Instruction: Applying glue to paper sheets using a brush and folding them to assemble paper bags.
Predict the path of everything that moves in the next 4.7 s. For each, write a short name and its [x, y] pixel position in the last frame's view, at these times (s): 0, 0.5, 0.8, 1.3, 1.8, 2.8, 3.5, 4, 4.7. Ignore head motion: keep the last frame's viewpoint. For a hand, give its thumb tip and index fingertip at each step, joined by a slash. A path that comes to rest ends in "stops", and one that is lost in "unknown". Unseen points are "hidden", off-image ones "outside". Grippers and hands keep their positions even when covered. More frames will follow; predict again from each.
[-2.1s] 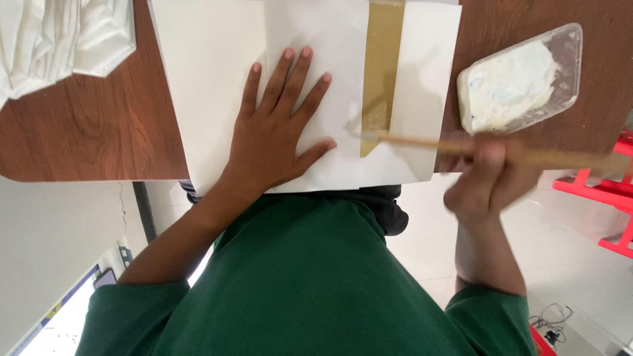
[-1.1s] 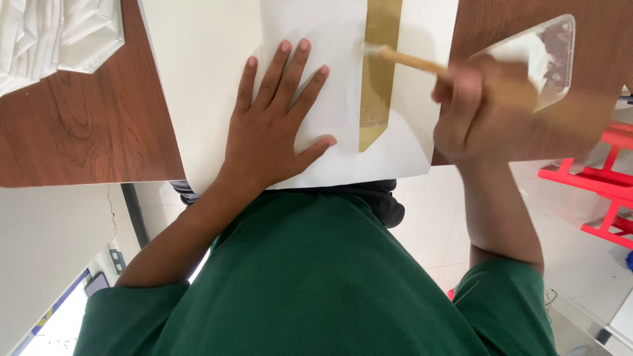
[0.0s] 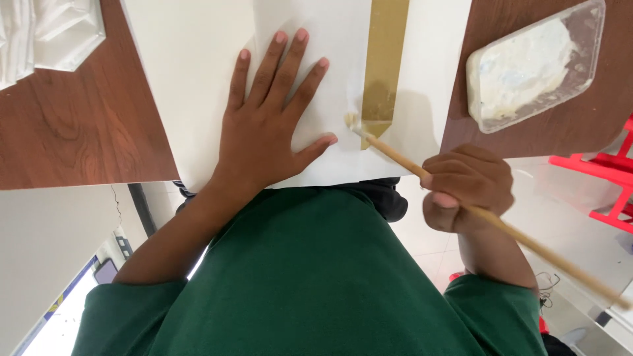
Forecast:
wooden glue brush: [480, 210] [471, 238] [449, 192] [468, 204] [544, 32] [447, 240] [465, 240] [454, 248] [622, 235]
left hand: [339, 131]/[326, 59] [342, 131]/[329, 58] [342, 133]/[329, 59] [341, 135]/[328, 61] [335, 136]/[323, 59] [345, 139]/[333, 66] [342, 139]/[327, 63] [343, 137]/[332, 63] [470, 138]/[465, 66]
right hand: [441, 198]/[430, 182] [433, 223]/[427, 205] [428, 175]/[421, 167] [433, 184]/[423, 173] [502, 33]/[476, 47] [424, 225]/[413, 213] [432, 228]/[427, 202] [429, 235]/[417, 212] outside/[614, 221]

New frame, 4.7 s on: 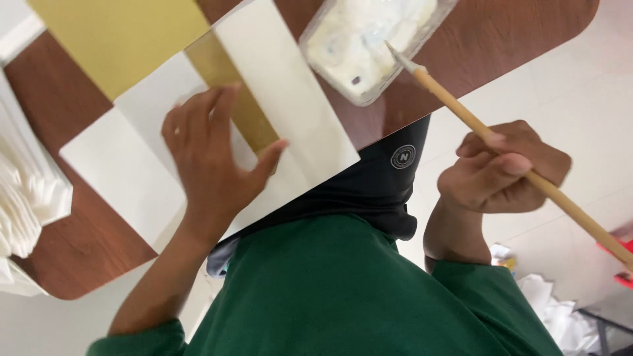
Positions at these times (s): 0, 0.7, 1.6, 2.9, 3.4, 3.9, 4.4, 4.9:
wooden glue brush: [509, 155] [463, 145] [520, 79] [352, 276] [360, 272] [349, 264] [340, 258] [400, 219]
clear plastic glue tub: [374, 35] [394, 12] [380, 18] [379, 31] stops
left hand: [287, 139]/[236, 90] [398, 86]/[338, 9] [379, 99]/[305, 1] [239, 167]/[198, 137] [241, 165]/[201, 135] [240, 166]/[195, 130] [233, 167]/[188, 129] [210, 169]/[186, 124]
right hand: [520, 163]/[501, 142] [471, 150]/[445, 132] [565, 75]/[530, 75] [305, 285]/[336, 254] [307, 265]/[338, 257] [289, 265]/[338, 256] [283, 266]/[327, 248] [362, 226]/[359, 214]

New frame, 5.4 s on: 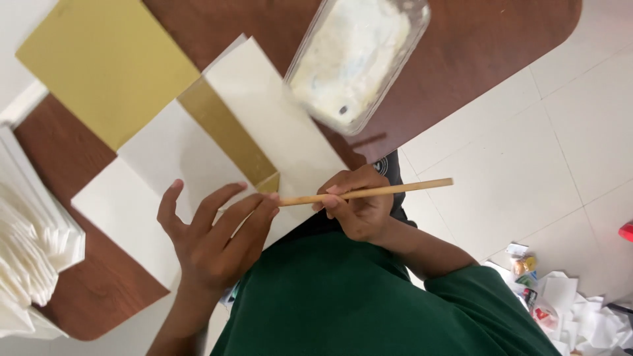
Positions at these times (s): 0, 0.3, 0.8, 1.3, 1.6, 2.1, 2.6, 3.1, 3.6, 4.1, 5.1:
wooden glue brush: [336, 197] [349, 122] [359, 48] [359, 40] stops
folded white paper bag sheet: [203, 163] [203, 163] [203, 163] [203, 163] [222, 182] [230, 172] [221, 178] [218, 177] [220, 178] [222, 178] [251, 168]
left hand: [277, 198]/[275, 201] [298, 105]/[299, 114] [323, 2]/[309, 30] [192, 197]/[156, 166] [205, 204]/[167, 163] [202, 206]/[168, 161] [185, 166]/[149, 140] [184, 161]/[155, 130] [185, 161]/[158, 129] [201, 155]/[165, 123] unknown
right hand: [326, 196]/[330, 191] [444, 108]/[437, 106] [460, 50]/[469, 58] [314, 175]/[319, 146] [253, 207]/[258, 186] [230, 161]/[264, 138] [205, 133]/[228, 139] [183, 142]/[197, 147] [182, 144]/[198, 149] [190, 159]/[217, 156] [278, 221]/[280, 226]

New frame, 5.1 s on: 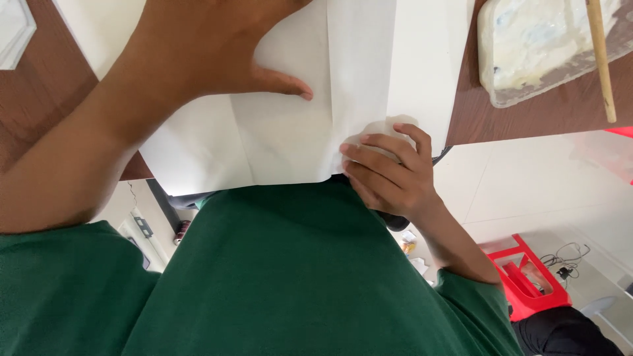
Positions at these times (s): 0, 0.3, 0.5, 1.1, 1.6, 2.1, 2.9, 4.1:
folded white paper bag sheet: [312, 69] [315, 70] [318, 72] [308, 55] [310, 66] [310, 66] [304, 54] [292, 43]
yellow cardboard template: outside outside outside outside outside outside outside [300, 103]
right hand: [349, 161]/[346, 167] [390, 173]/[389, 169] [380, 178]/[379, 178] [379, 96]/[381, 37] [337, 24]/outside [345, 192]/[335, 152] [374, 141]/[378, 115] [342, 116]/[347, 107]

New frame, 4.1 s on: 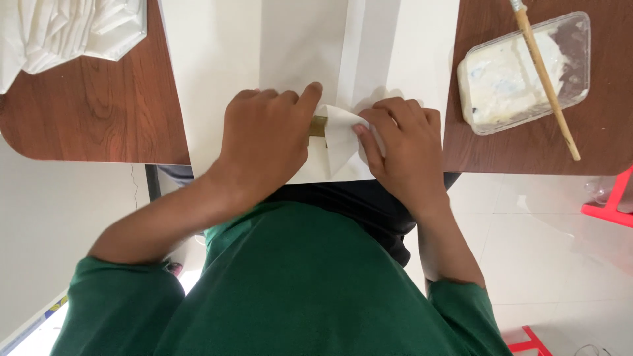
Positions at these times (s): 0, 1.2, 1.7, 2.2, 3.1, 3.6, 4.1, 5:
wooden glue brush: [543, 72] [543, 72] [543, 72] [543, 72] [543, 72] [543, 72] [564, 92] [589, 82]
folded white paper bag sheet: [324, 74] [327, 67] [327, 78] [334, 84] [330, 72] stops
left hand: [295, 121]/[309, 99] [326, 47]/[306, 49] [314, 86]/[334, 47] [315, 87]/[337, 44] [317, 85]/[333, 39] [319, 86]/[336, 36] [431, 98]/[441, 50] [377, 30]/[374, 11]
right hand: [358, 123]/[362, 118] [343, 57]/[353, 77] [339, 63]/[352, 68] [323, 198]/[304, 174] [346, 142]/[349, 101] [329, 122]/[334, 68] [547, 85]/[562, 86] [560, 92]/[577, 89]

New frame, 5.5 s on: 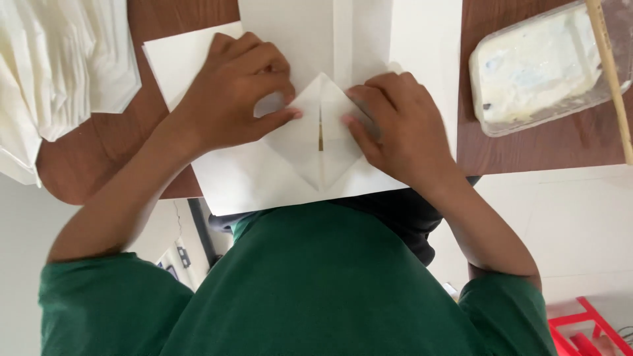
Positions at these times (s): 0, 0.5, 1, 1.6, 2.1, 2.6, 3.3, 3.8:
folded white paper bag sheet: [318, 84] [312, 86] [312, 82] [312, 82] [310, 85] [310, 88] [305, 90] [305, 85]
left hand: [298, 112]/[283, 100] [292, 109]/[277, 109] [279, 107]/[272, 107] [278, 113]/[281, 108] [305, 114]/[294, 102] [293, 114]/[289, 108] [290, 119]/[286, 108] [292, 79]/[304, 75]
right hand: [349, 113]/[357, 93] [325, 98]/[349, 109] [348, 106]/[347, 100] [353, 106]/[350, 108] [342, 121]/[344, 116] [337, 109]/[339, 87] [330, 131]/[326, 105] [340, 102]/[338, 83]

